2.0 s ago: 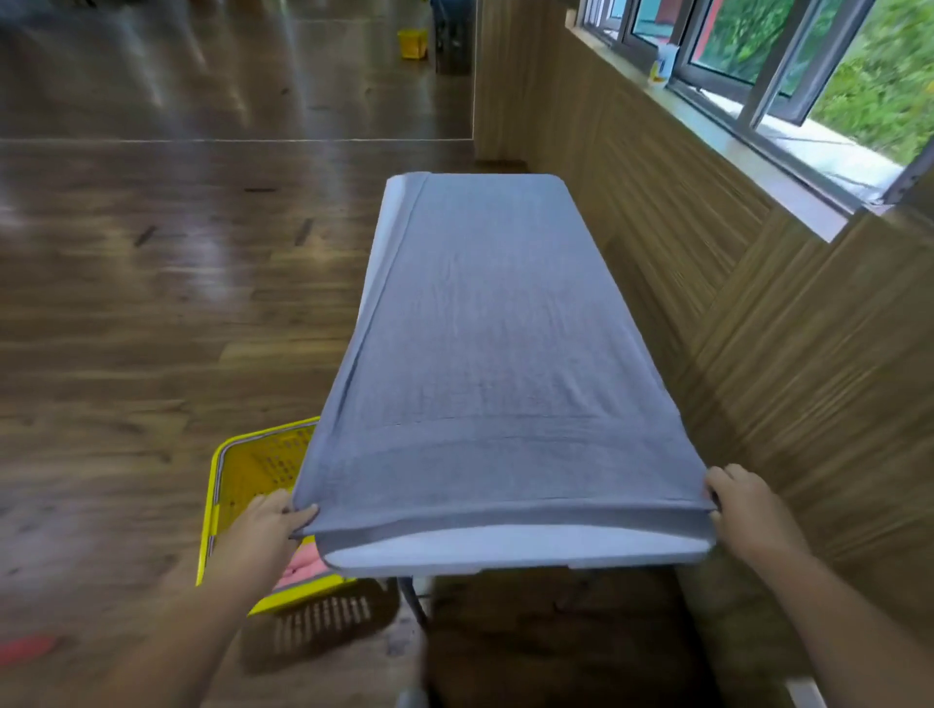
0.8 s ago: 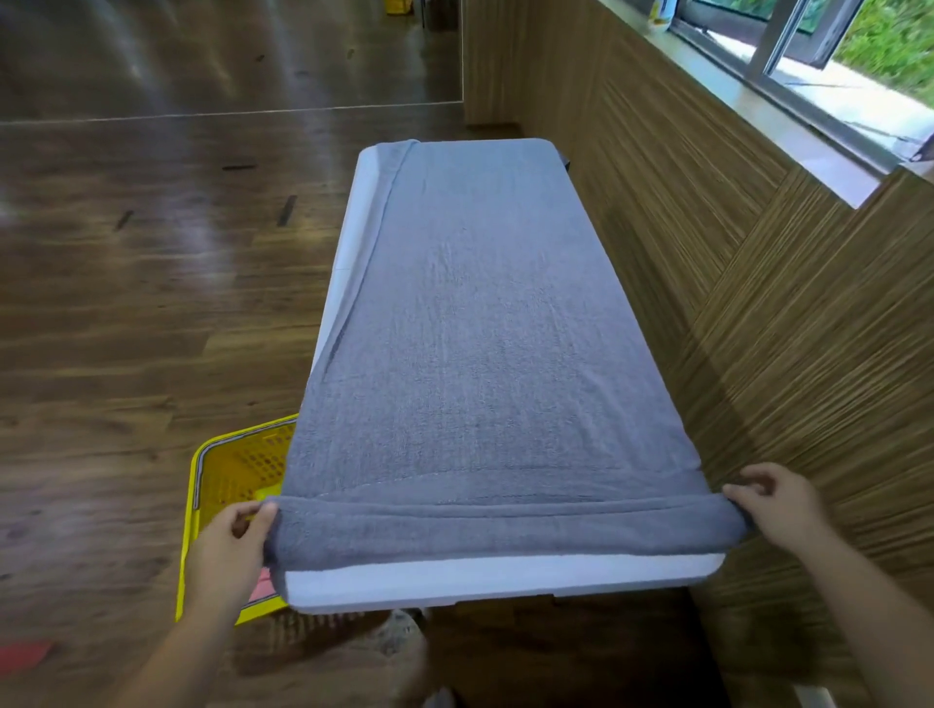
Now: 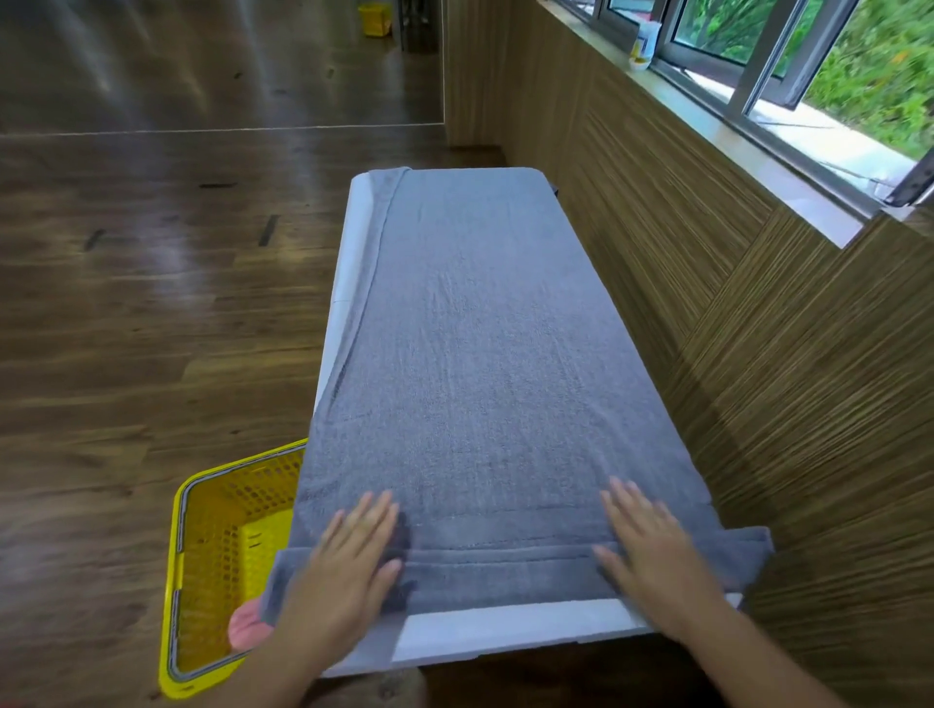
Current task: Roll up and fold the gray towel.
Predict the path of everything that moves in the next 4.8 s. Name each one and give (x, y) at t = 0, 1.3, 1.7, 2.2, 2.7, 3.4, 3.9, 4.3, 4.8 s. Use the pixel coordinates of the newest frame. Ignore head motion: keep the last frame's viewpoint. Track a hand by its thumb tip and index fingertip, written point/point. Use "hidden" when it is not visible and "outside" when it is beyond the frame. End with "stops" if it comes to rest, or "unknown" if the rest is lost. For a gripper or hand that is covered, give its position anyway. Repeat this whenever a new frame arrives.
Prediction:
gray towel: (485, 391) (475, 328) (470, 315) (472, 320) (482, 347) (497, 387) (485, 392) (492, 386) (493, 365)
left hand: (395, 561)/(392, 509) (414, 384)/(401, 359) (343, 351)/(322, 339) (386, 347)/(372, 325) (434, 423)/(423, 394) (342, 515)/(328, 480) (421, 624)/(432, 572) (299, 581)/(318, 562) (363, 496)/(360, 489)
right hand: (593, 548)/(604, 488) (513, 375)/(523, 350) (573, 349)/(586, 330) (555, 347)/(562, 325) (547, 424)/(544, 396) (645, 492)/(634, 453) (582, 611)/(566, 580) (738, 553)/(721, 543) (687, 480)/(677, 466)

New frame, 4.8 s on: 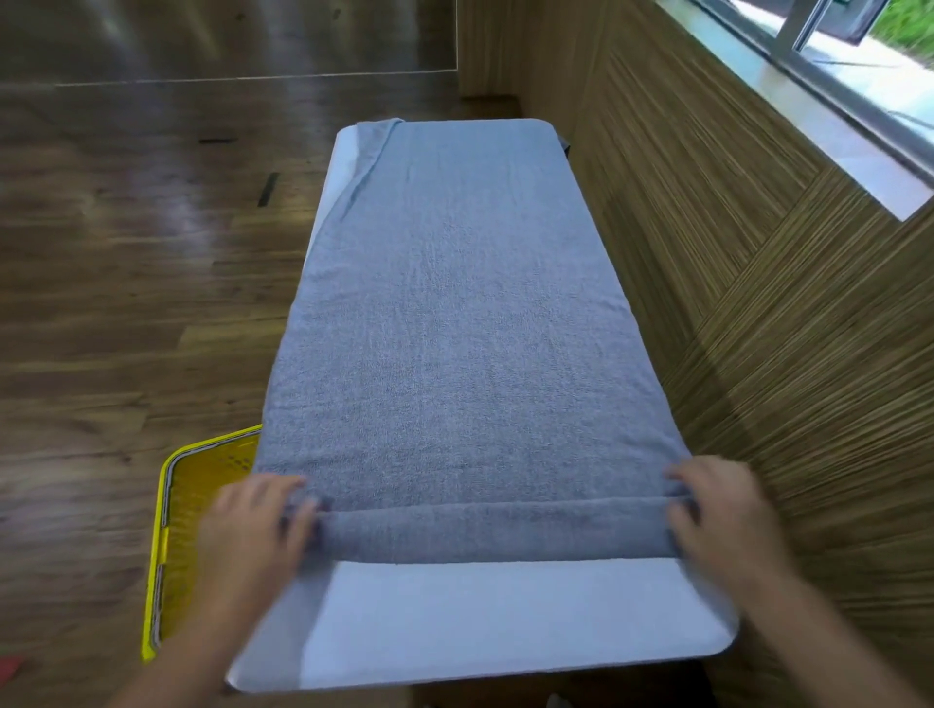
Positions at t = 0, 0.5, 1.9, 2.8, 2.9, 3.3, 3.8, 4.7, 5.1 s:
gray towel: (464, 358) (464, 354) (465, 345) (460, 338) (461, 339) (463, 355) (461, 336) (463, 344) (464, 345)
left hand: (308, 505)/(307, 495) (251, 560)/(277, 525) (330, 533)/(348, 511) (362, 531)/(378, 490) (336, 517)/(354, 484) (320, 543)/(336, 522) (362, 524)/(374, 484) (334, 458)/(329, 457) (337, 512)/(355, 478)
right hand: (683, 498)/(674, 480) (683, 554)/(663, 524) (616, 520)/(597, 499) (594, 536)/(572, 499) (618, 518)/(595, 484) (653, 508)/(639, 511) (610, 514)/(594, 493) (646, 461)/(630, 448) (633, 499)/(612, 467)

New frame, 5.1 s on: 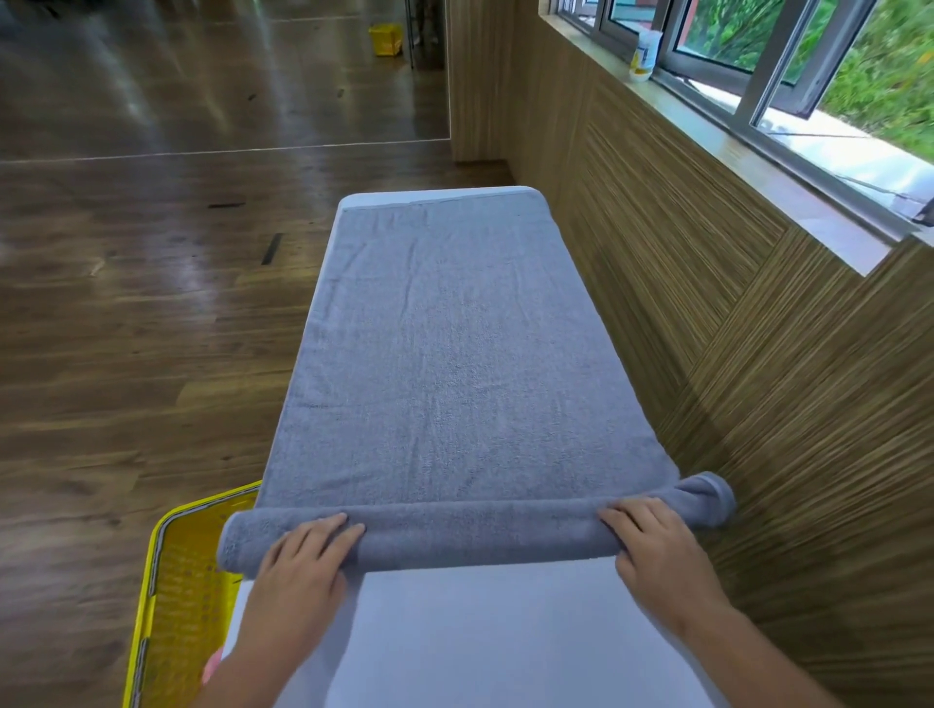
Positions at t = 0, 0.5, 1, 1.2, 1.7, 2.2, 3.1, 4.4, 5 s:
gray towel: (460, 401) (457, 410) (457, 398) (457, 400) (459, 409) (459, 401) (464, 420) (464, 434) (465, 445)
left hand: (334, 577)/(352, 540) (328, 557)/(342, 547) (348, 564)/(366, 525) (339, 552)/(358, 533) (338, 498)/(341, 500) (352, 542)/(365, 527) (360, 484)/(350, 504) (362, 511)/(361, 513) (362, 577)/(377, 556)
right hand: (634, 555)/(610, 522) (640, 531)/(629, 539) (623, 540)/(599, 504) (624, 529)/(603, 512) (615, 499)/(608, 491) (610, 531)/(585, 507) (606, 500)/(596, 490) (601, 507)/(595, 500) (608, 554)/(594, 538)

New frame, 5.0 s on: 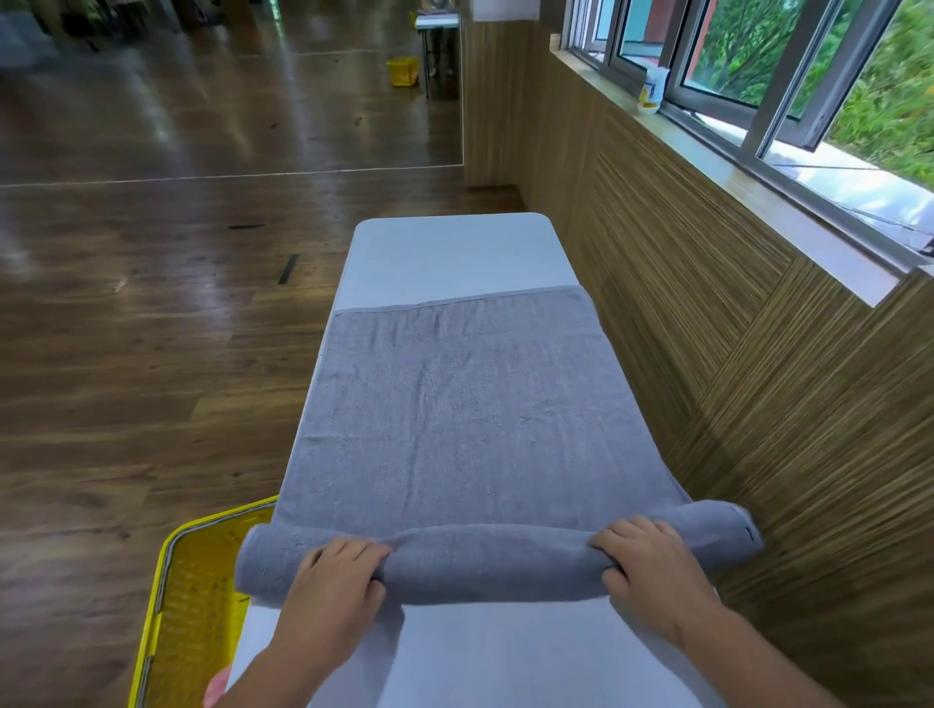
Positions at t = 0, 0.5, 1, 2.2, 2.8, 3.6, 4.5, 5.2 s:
gray towel: (474, 467) (478, 469) (476, 472) (480, 511) (486, 495) (493, 523) (504, 569) (506, 540)
left hand: (370, 598)/(385, 577) (375, 545)/(365, 543) (373, 586)/(385, 568) (375, 619)/(378, 601) (400, 582)/(388, 547) (382, 550)/(380, 540) (382, 575)/(384, 567) (380, 590)/(387, 558)
right hand: (617, 582)/(603, 565) (602, 528)/(593, 517) (609, 573)/(591, 553) (612, 565)/(615, 570) (591, 554)/(582, 531) (597, 529)/(586, 509) (604, 569)/(620, 576) (595, 589)/(586, 554)

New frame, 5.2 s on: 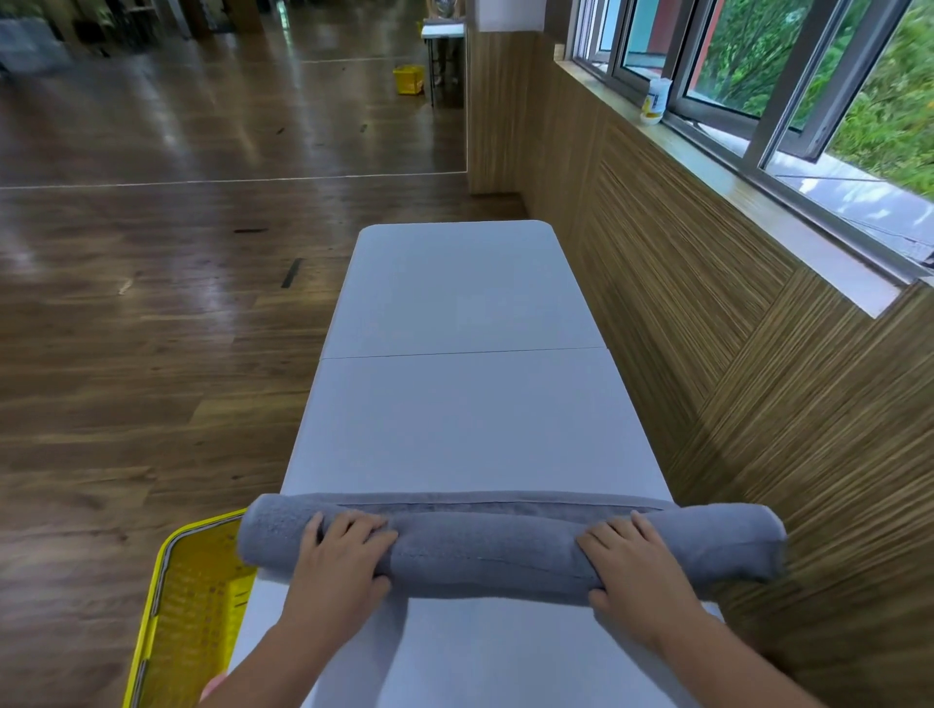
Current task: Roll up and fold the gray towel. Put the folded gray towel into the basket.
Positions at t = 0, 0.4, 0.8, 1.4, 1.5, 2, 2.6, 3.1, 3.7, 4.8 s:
gray towel: (504, 549) (501, 518) (501, 511) (502, 515) (503, 509) (490, 445) (506, 528) (519, 510) (523, 510) (376, 445)
left hand: (376, 598)/(383, 566) (374, 513)/(386, 492) (441, 516)/(436, 470) (351, 535)/(352, 482) (351, 517)/(351, 474) (414, 490)/(379, 473) (494, 589)/(481, 500) (507, 567)/(489, 455) (521, 574)/(495, 456) (336, 491)/(320, 384)
right hand: (593, 601)/(584, 564) (587, 489)/(582, 481) (541, 499)/(539, 466) (646, 539)/(626, 472) (650, 524)/(632, 465) (556, 496)/(577, 458) (537, 569)/(506, 472) (509, 564)/(497, 461) (539, 567)/(525, 453) (386, 487)/(360, 386)

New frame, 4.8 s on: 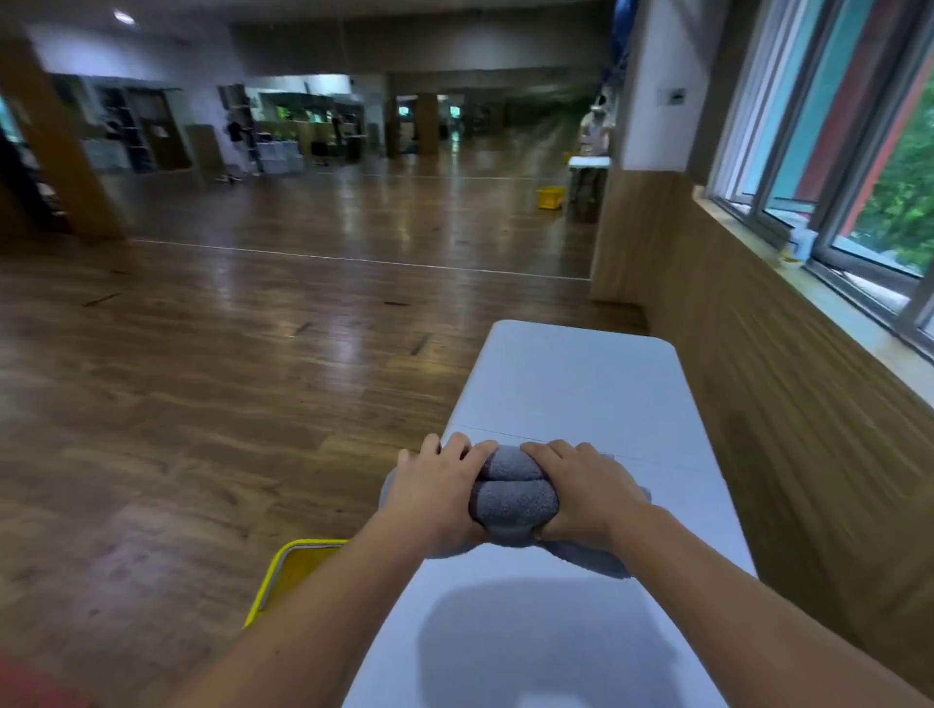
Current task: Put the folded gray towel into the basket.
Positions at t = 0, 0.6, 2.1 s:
gray towel: (514, 499) (199, 491) (341, 642)
left hand: (479, 526)/(482, 442) (164, 525)/(192, 441) (333, 660)/(335, 627)
right hand: (517, 535)/(508, 451) (210, 524)/(220, 444) (344, 673)/(355, 629)

